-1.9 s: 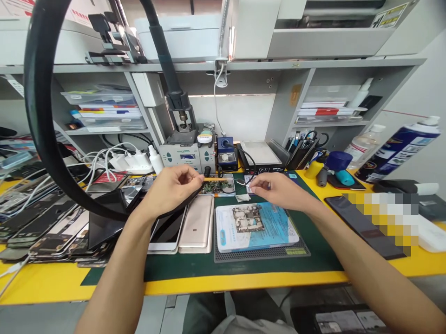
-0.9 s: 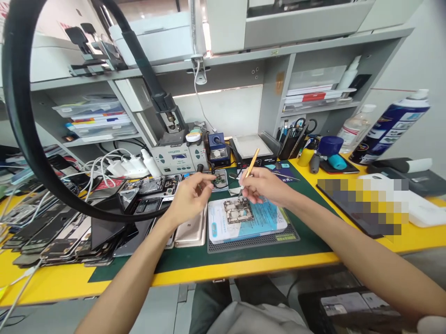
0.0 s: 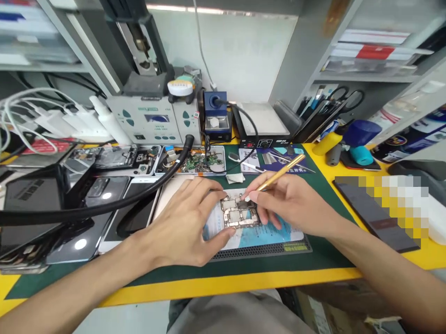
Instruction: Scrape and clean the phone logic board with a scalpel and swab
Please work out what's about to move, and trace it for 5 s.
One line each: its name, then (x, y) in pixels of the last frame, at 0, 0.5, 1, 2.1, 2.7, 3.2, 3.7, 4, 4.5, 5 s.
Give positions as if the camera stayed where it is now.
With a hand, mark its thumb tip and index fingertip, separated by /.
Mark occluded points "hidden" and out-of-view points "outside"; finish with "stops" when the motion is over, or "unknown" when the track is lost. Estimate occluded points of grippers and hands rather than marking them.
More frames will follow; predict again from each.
gold-handled scalpel: (273, 179) (269, 180) (264, 179) (259, 180) (256, 179) (253, 176) (256, 177) (264, 181) (270, 188) (272, 190)
left hand: (230, 229)/(228, 199) (231, 227)/(228, 200) (231, 229)/(226, 201) (231, 228)/(227, 207) (229, 226)/(226, 206) (229, 227)/(226, 206) (230, 226)/(226, 207) (230, 227)/(225, 208) (229, 227)/(226, 207) (229, 228)/(228, 202)
right hand: (246, 194)/(248, 198) (241, 193)/(247, 198) (242, 192)/(249, 191) (240, 193)/(247, 183) (239, 192)/(244, 180) (238, 191)/(238, 181) (239, 193)/(242, 191) (241, 197)/(246, 196) (243, 203)/(247, 202) (268, 185)/(265, 187)

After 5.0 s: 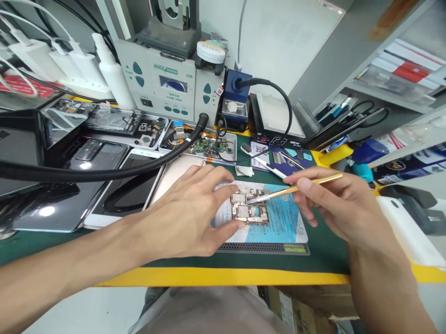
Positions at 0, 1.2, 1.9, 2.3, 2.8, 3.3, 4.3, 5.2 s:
gold-handled scalpel: (294, 189) (272, 199) (270, 198) (270, 205) (271, 213) (267, 220) (269, 200) (268, 219)
right hand: (293, 183)/(285, 185) (281, 201)/(265, 203) (276, 198)/(265, 204) (283, 206)/(270, 214) (286, 218)/(273, 221) (291, 233)/(273, 233) (282, 201)/(268, 209) (285, 228)/(268, 219)

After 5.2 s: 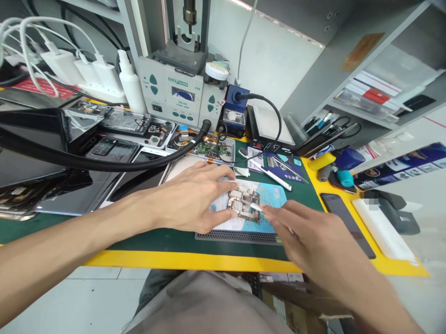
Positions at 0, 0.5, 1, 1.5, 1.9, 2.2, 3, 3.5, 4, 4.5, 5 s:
gold-handled scalpel: (261, 210) (261, 190) (264, 189) (261, 191) (261, 192) (261, 192) (262, 194) (261, 195) (258, 191) (262, 200) (260, 195)
right hand: (276, 216)/(262, 211) (267, 191)/(259, 199) (271, 190)/(264, 195) (268, 192)/(261, 198) (268, 192)/(262, 199) (267, 193)/(261, 199) (271, 193)/(259, 197) (272, 195)/(258, 199) (266, 191)/(255, 194) (274, 199)/(260, 205) (268, 196)/(255, 198)

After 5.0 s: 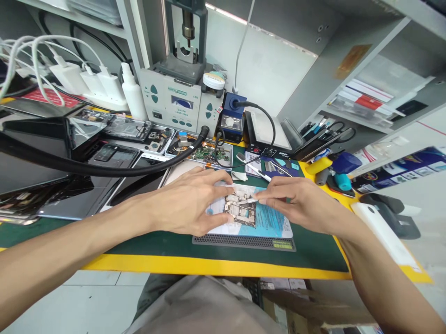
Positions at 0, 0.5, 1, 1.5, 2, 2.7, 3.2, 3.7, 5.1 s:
gold-handled scalpel: (256, 199) (257, 201) (257, 210) (257, 198) (258, 198) (258, 200) (257, 199) (257, 201) (255, 213)
right hand: (264, 200)/(252, 203) (267, 201)/(253, 205) (270, 212)/(262, 222) (261, 200)/(252, 205) (263, 198)/(251, 200) (261, 200)/(251, 202) (261, 201)/(250, 201) (266, 200)/(252, 203) (268, 220)/(254, 213)

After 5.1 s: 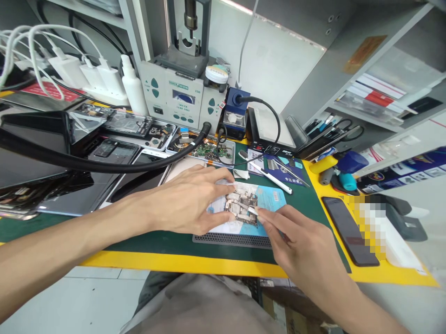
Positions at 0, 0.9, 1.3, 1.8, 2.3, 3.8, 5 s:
gold-handled scalpel: (257, 212) (259, 201) (258, 209) (258, 204) (259, 205) (260, 203) (271, 193)
left hand: (232, 215)/(234, 195) (231, 215)/(235, 195) (232, 215)/(234, 196) (231, 215)/(234, 195) (231, 217)/(236, 194) (235, 204)/(241, 192) (236, 182)/(235, 183)
right hand: (270, 220)/(256, 213) (267, 202)/(253, 202) (270, 215)/(255, 211) (267, 206)/(254, 205) (265, 208)/(252, 205) (267, 205)/(253, 200) (276, 195)/(262, 194)

